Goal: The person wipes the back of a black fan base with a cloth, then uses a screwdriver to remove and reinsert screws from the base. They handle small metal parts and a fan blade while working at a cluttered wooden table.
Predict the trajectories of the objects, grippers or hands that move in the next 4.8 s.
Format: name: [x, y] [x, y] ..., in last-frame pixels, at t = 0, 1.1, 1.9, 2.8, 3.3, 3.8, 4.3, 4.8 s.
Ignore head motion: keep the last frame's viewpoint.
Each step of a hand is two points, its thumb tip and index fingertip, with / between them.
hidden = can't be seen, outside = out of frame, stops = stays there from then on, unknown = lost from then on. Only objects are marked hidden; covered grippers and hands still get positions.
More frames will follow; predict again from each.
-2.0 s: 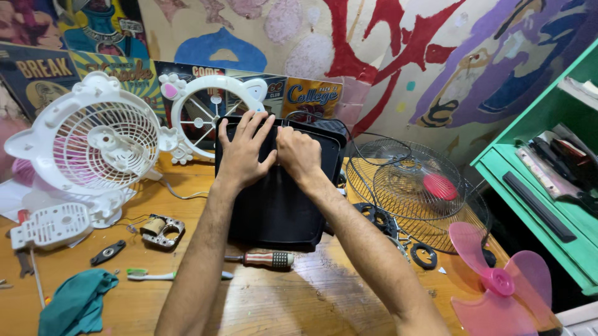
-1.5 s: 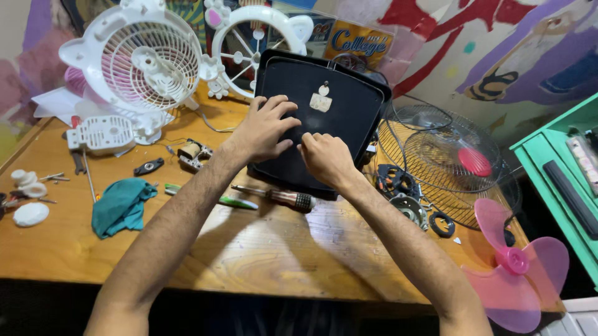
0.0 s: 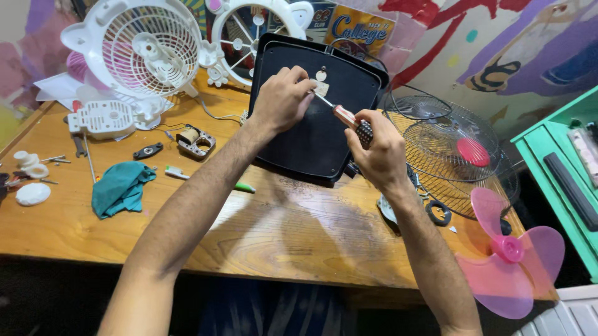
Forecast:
screwdriver with red and black patterned handle: [344, 116] [351, 95] hidden hidden hidden [341, 59] [326, 63] [329, 61]
left hand: [312, 97]/[312, 87] [322, 75]/[319, 73] [320, 76]/[314, 74] [323, 76]/[316, 69] [322, 76]/[316, 73] [319, 74]/[317, 68] [326, 77]/[317, 66] [321, 74]/[317, 67]
right hand: [348, 131]/[358, 119] [354, 111]/[358, 91] [343, 84]/[336, 69] [325, 70]/[327, 50] [336, 71]/[334, 40] [332, 75]/[344, 50] [313, 78]/[325, 56] [336, 62]/[335, 45]

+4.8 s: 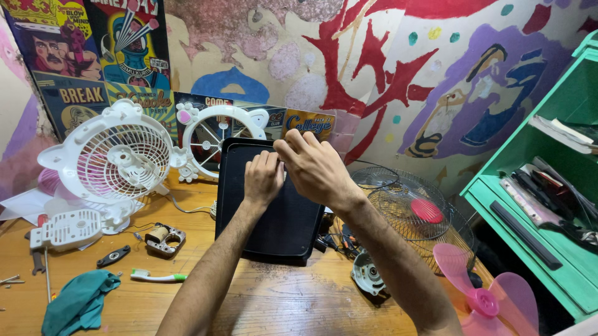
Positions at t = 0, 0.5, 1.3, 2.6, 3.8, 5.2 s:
screwdriver with red and black patterned handle: [284, 155] [286, 153] hidden [278, 161] [280, 161] [282, 213]
left hand: [281, 163]/[277, 158] [280, 164]/[275, 161] [284, 165]/[276, 165] [276, 164]/[274, 169] [280, 166]/[275, 167] [239, 201]/[238, 198]
right hand: [285, 160]/[281, 148] [271, 169]/[281, 156] [277, 159]/[285, 154] [271, 166]/[278, 154] [269, 165]/[282, 153] [291, 226]/[298, 205]

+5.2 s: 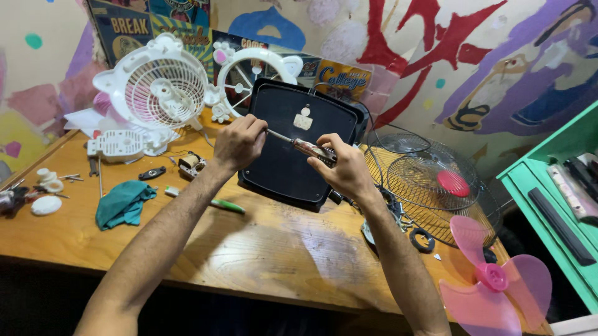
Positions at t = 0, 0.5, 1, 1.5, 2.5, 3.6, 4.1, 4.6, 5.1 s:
screwdriver with red and black patterned handle: [303, 147] [260, 182] [250, 194] [247, 194] [250, 197] [256, 201] stops
left hand: [264, 132]/[263, 130] [225, 170]/[220, 167] [215, 185]/[213, 183] [216, 186]/[213, 184] [218, 188]/[215, 187] [347, 216]/[344, 212] [417, 244]/[413, 234] [418, 247]/[419, 237] [420, 244]/[420, 234]
right hand: [310, 161]/[320, 143] [272, 197]/[273, 180] [261, 205]/[263, 193] [261, 206]/[263, 194] [262, 208]/[265, 195] [389, 215]/[392, 203] [440, 242]/[441, 241] [430, 245]/[430, 241] [430, 237]/[435, 237]

